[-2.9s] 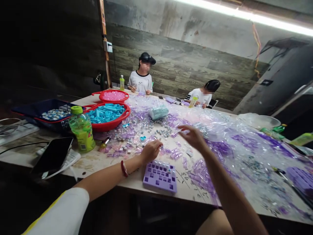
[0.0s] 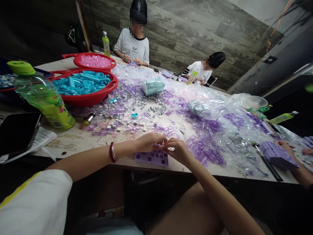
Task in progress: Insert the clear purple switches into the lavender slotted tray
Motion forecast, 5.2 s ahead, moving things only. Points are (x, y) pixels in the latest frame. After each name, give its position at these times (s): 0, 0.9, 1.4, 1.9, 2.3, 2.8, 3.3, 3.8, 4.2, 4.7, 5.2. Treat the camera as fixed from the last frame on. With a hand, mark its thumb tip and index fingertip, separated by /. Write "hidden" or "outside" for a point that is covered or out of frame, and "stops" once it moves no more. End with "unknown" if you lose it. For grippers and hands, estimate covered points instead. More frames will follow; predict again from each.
left hand: (161, 147)/(165, 145) (163, 148)/(165, 140) (160, 147)/(164, 140) (160, 142)/(165, 140) (162, 140)/(162, 131) (162, 144)/(154, 140) (162, 145)/(159, 139) (158, 154)/(157, 143) (161, 152)/(159, 143) stops
right hand: (163, 148)/(161, 151) (164, 148)/(162, 152) (169, 144)/(167, 144) (161, 142)/(161, 142) (159, 145)/(155, 144) (157, 146)/(160, 145) (166, 142)/(165, 139) (179, 129)/(175, 127) (180, 130)/(177, 128) (181, 128)/(179, 124) (182, 128)/(181, 125)

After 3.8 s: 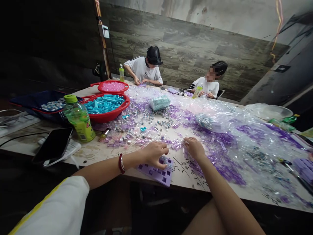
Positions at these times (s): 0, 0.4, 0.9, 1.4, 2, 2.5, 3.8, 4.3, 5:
left hand: (166, 167)/(164, 156) (169, 165)/(166, 156) (169, 163)/(167, 155) (169, 164)/(168, 155) (167, 152)/(167, 148) (162, 130)/(163, 131) (166, 160)/(167, 161) (167, 159)/(166, 160) (166, 158)/(166, 159)
right hand: (186, 142)/(183, 140) (188, 143)/(185, 141) (188, 141)/(186, 137) (189, 140)/(187, 138) (180, 164)/(169, 155) (181, 169)/(168, 158) (178, 162)/(172, 159) stops

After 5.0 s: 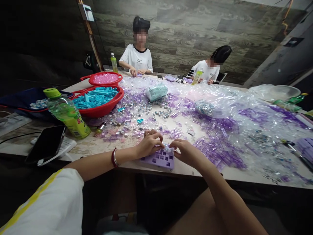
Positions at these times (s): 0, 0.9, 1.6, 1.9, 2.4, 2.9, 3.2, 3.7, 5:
left hand: (164, 148)/(164, 149) (165, 150)/(165, 148) (163, 149)/(162, 145) (164, 149)/(163, 145) (163, 150)/(162, 146) (163, 147)/(162, 144) (162, 144)/(163, 139) (162, 144)/(164, 139) (164, 149)/(162, 147)
right hand: (175, 151)/(169, 149) (175, 151)/(169, 149) (166, 148)/(162, 148) (167, 149)/(163, 147) (166, 150)/(163, 150) (166, 149)/(163, 146) (203, 126)/(201, 122) (191, 130)/(185, 128) (167, 149)/(164, 149)

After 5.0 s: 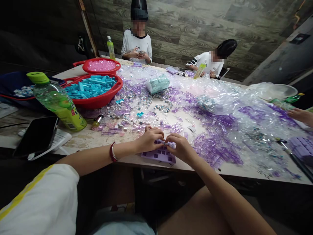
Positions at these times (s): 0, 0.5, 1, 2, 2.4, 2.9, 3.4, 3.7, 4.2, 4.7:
left hand: (165, 145)/(163, 143) (165, 144)/(166, 145) (165, 143)/(168, 145) (162, 152)/(170, 146) (166, 160)/(170, 143) (163, 140)/(165, 133) (154, 123)/(153, 125) (153, 122)/(152, 125) (152, 121)/(156, 122) (160, 128)/(159, 130)
right hand: (169, 145)/(165, 145) (167, 143)/(164, 147) (168, 143)/(163, 148) (165, 153)/(161, 147) (165, 155)/(158, 146) (165, 153)/(164, 152) (193, 134)/(194, 131) (215, 132)/(212, 129) (242, 142)/(238, 137) (233, 138)/(232, 136)

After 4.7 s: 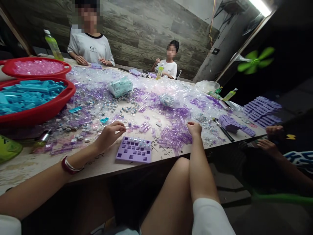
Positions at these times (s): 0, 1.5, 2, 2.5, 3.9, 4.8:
lavender slotted tray: (134, 150) (134, 150) (134, 150) (134, 150) (134, 152) (123, 153)
right hand: (188, 125)/(187, 124) (152, 128)/(153, 126) (141, 144)/(141, 142) (143, 148)/(142, 145) (142, 151)/(140, 150) unknown

